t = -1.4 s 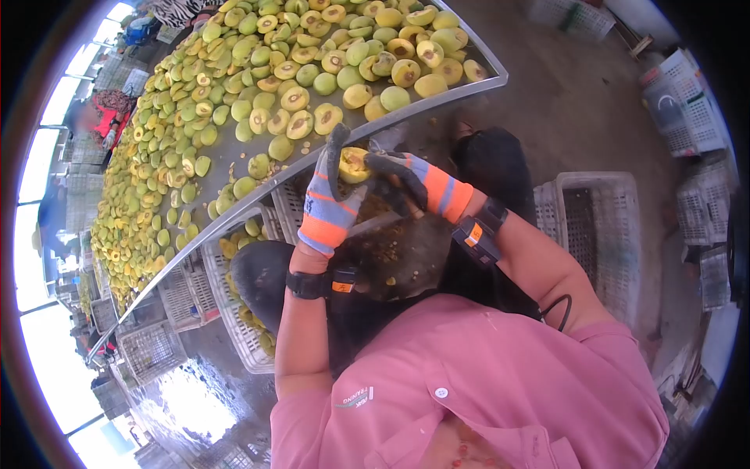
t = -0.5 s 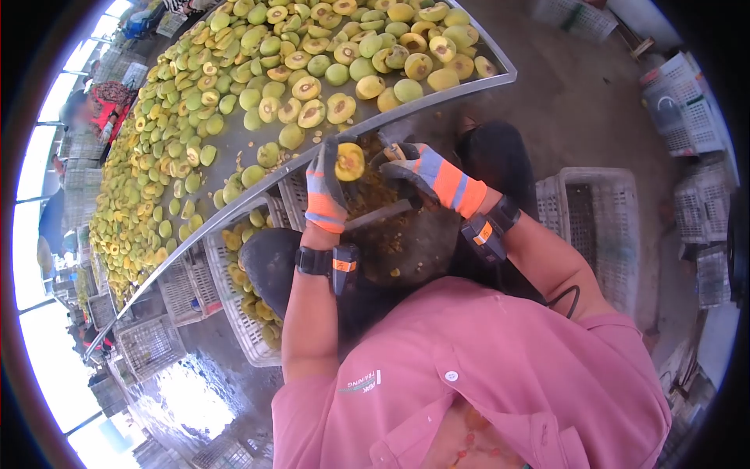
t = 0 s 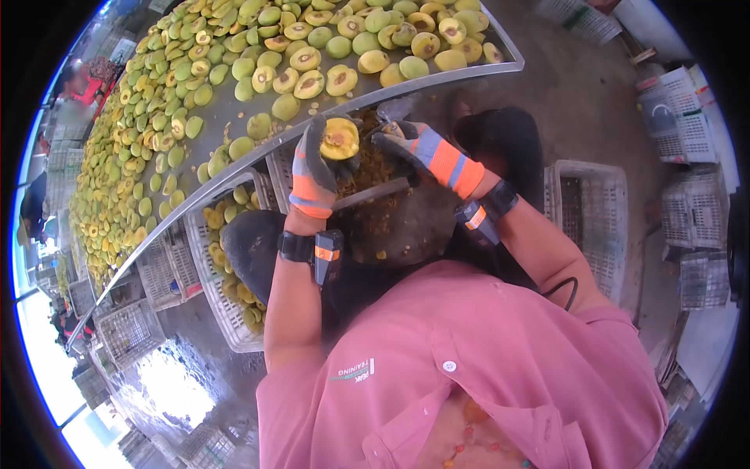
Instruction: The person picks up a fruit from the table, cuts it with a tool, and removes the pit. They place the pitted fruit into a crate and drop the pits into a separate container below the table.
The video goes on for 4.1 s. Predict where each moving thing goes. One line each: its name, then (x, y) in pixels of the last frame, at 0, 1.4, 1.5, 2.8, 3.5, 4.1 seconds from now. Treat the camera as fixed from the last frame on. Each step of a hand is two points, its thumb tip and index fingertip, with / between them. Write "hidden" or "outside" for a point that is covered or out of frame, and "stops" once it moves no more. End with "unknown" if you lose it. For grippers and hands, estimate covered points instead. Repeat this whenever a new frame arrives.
wooden-handled pitting tool: (390, 129) (340, 150) (332, 146) (326, 167) (326, 160) (305, 144)
yellow peach half: (340, 138) (305, 141) (299, 140) (283, 163) (286, 152) (280, 153)
left hand: (314, 120)/(337, 119) (321, 139)/(307, 124) (312, 138)/(299, 124) (284, 159)/(282, 146) (287, 144)/(281, 133) (266, 143)/(267, 130)
right hand: (377, 137)/(377, 140) (333, 172)/(341, 152) (334, 169)/(343, 146) (337, 192)/(344, 188) (329, 183)/(338, 178) (299, 168)/(313, 160)

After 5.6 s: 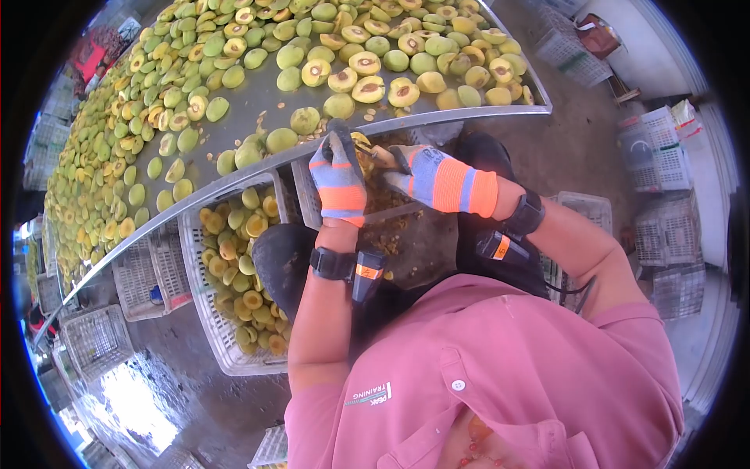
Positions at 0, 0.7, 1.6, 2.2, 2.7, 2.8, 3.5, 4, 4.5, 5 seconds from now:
wooden-handled pitting tool: (382, 155) (390, 168) (402, 153) (397, 164) (394, 170) (395, 171) (398, 161) (398, 164) (410, 162) (416, 162)
yellow peach half: (359, 151) (365, 166) (363, 150) (384, 147) (374, 161) (377, 164) (374, 151) (386, 155) (389, 155) (396, 154)
left hand: (333, 129)/(352, 129) (355, 131)/(362, 132) (379, 154)/(355, 120) (378, 142)/(379, 128) (367, 148)/(371, 141) (368, 147)/(373, 142) (378, 142)/(381, 135) (378, 135)/(386, 136) (385, 138)/(389, 138) (392, 135)/(394, 138)
right hand: (393, 186)/(390, 176) (396, 194)/(390, 181) (398, 176)/(392, 163) (393, 191)/(393, 185) (407, 195)/(412, 193) (411, 200)/(410, 195) (401, 186)/(409, 196) (401, 182)/(405, 185) (416, 193)/(423, 200) (418, 189)/(423, 193)

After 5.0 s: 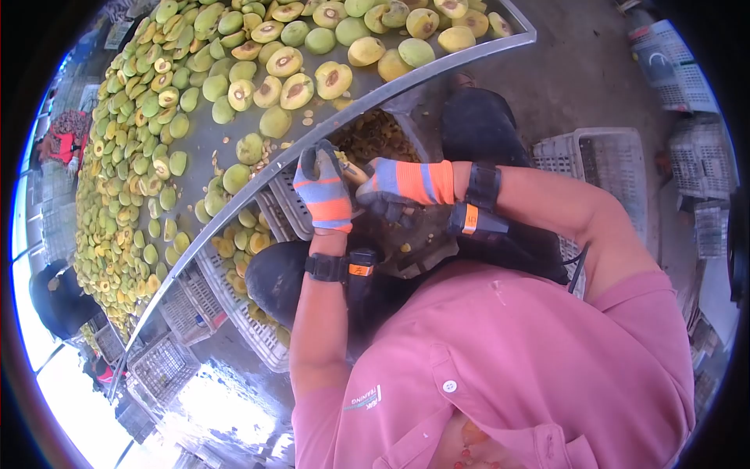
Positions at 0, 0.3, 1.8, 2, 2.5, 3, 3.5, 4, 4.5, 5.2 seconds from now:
wooden-handled pitting tool: (354, 172) (356, 170) (384, 164) (386, 168) (388, 164) (396, 174) (386, 160) (375, 156) stops
yellow peach half: (336, 163) (326, 170) (343, 163) (344, 169) (357, 161) (348, 172) (354, 151) stops
left hand: (323, 146)/(331, 144) (301, 151)/(327, 148) (309, 141)/(335, 132) (323, 152)/(334, 137) (333, 133)/(344, 127) (312, 147)/(342, 139) (362, 140)/(364, 135) (328, 131)/(337, 127) (347, 140)/(344, 131) (333, 142)/(335, 129)
right hand: (364, 203)/(371, 207) (369, 193)/(393, 191) (396, 182)/(411, 190) (400, 193)/(401, 202) (400, 192)/(414, 195) (412, 193)/(427, 197) (394, 191)/(405, 194) (378, 176)/(371, 166) (373, 169)/(378, 150) (390, 174)/(388, 148)

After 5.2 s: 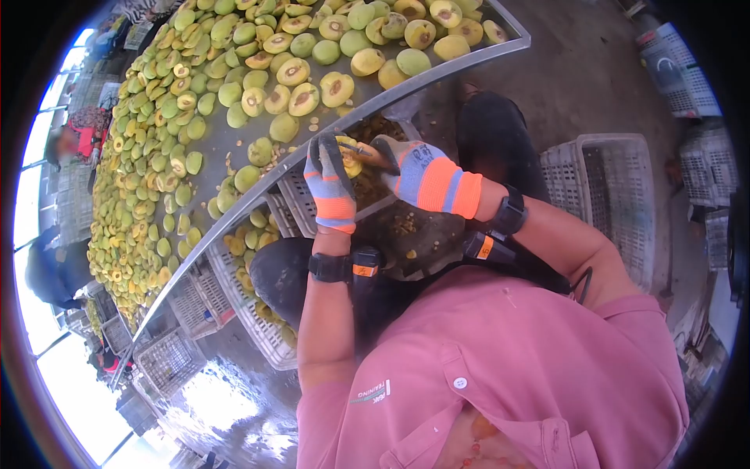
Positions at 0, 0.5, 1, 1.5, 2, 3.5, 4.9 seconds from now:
wooden-handled pitting tool: (369, 156) (370, 164) (368, 168) (368, 172) (358, 148) (374, 186) (361, 181)
yellow peach half: (348, 157) (342, 157) (352, 172) (349, 176) (349, 175) (359, 188) (329, 159)
left hand: (330, 145)/(334, 134) (352, 146)/(348, 139) (345, 145)/(354, 143) (355, 175)/(348, 140) (312, 141)/(347, 135) (366, 147)/(368, 166) (333, 141)/(343, 143)
right hand: (384, 176)/(383, 151) (384, 184)/(377, 170) (385, 187)/(382, 174) (386, 191)/(382, 175) (352, 173)/(344, 155) (393, 208)/(392, 195) (366, 201)/(370, 213)

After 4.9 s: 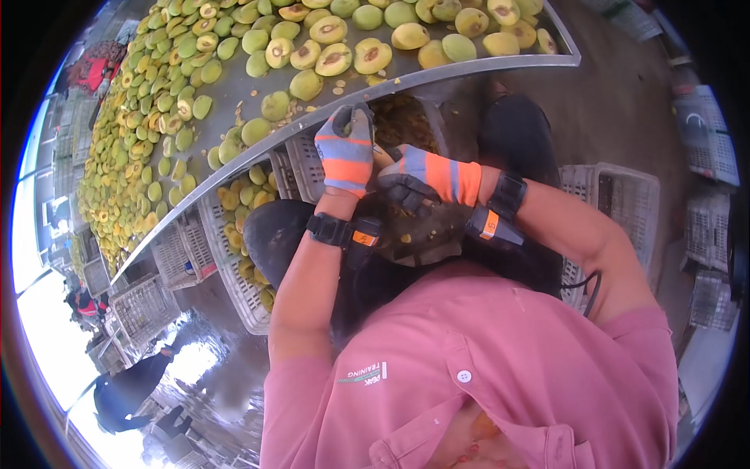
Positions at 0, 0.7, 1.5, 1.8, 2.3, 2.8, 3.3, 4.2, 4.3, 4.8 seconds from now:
wooden-handled pitting tool: (382, 157) (398, 171) (393, 159) (403, 153) (417, 150) (374, 124) (377, 146) (349, 153) (357, 135) (372, 121)
yellow peach half: (352, 127) (357, 175) (258, 304) (293, 300) (276, 291) hidden hidden hidden hidden hidden
yellow-green peach half: (275, 106) (275, 106) (275, 106) (275, 106) (275, 106) (275, 106) (279, 108) (289, 115) (290, 116) (343, 128)
left hand: (361, 109)/(370, 113) (375, 175)/(366, 144) (262, 299)/(261, 293) (302, 297)/(291, 296) (288, 295)/(274, 289) (217, 263)/(211, 254) (256, 121)/(247, 114) (211, 118)/(240, 95) (234, 114)/(259, 95) (340, 102)/(345, 93)
right hand: (383, 180)/(384, 193) (423, 184)/(404, 201) (397, 170)/(392, 179) (412, 157)/(410, 167) (419, 158)/(424, 162) (371, 143)/(392, 142) (385, 156)/(382, 151) (358, 165)/(347, 163) (363, 160)/(351, 155) (370, 142)/(372, 147)

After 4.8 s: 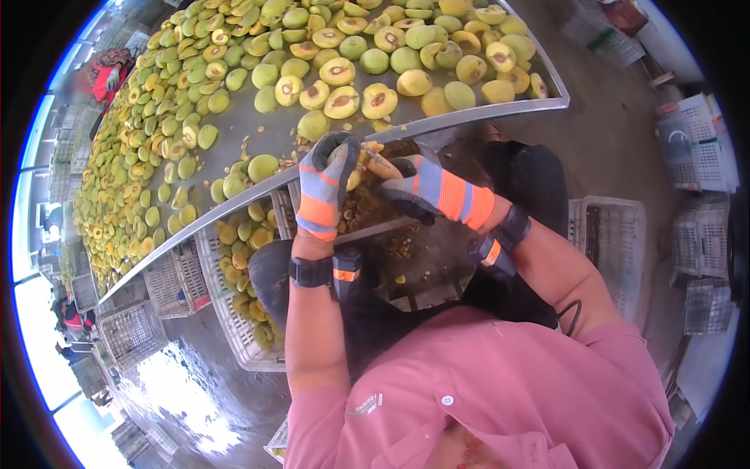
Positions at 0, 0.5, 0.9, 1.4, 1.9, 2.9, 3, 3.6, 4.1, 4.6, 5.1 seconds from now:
wooden-handled pitting tool: (382, 166) (392, 193) (394, 194) (387, 183) (387, 194) (370, 205) (378, 205) (376, 196) hidden hidden hidden
yellow-green peach half: (353, 171) (360, 186) (354, 197) hidden hidden hidden hidden hidden hidden hidden hidden
yellow-green peach half: hidden hidden hidden hidden hidden hidden hidden (228, 96) (202, 283) hidden hidden
left hand: (355, 147)/(358, 138) (381, 173)/(386, 168) (375, 194)/(380, 179) (223, 152)/(190, 138) (231, 157)/(186, 164) (217, 108)/(195, 94) (218, 108)/(202, 90) (242, 102)/(222, 82) (193, 282)/(173, 248) unknown
right hand: (380, 187)/(381, 191) (391, 217)/(394, 227) (398, 215)/(392, 221) (393, 204)/(386, 191) (392, 213)/(391, 201) (376, 220)/(377, 204) (382, 221)/(384, 204) (381, 212)/(374, 204) unknown

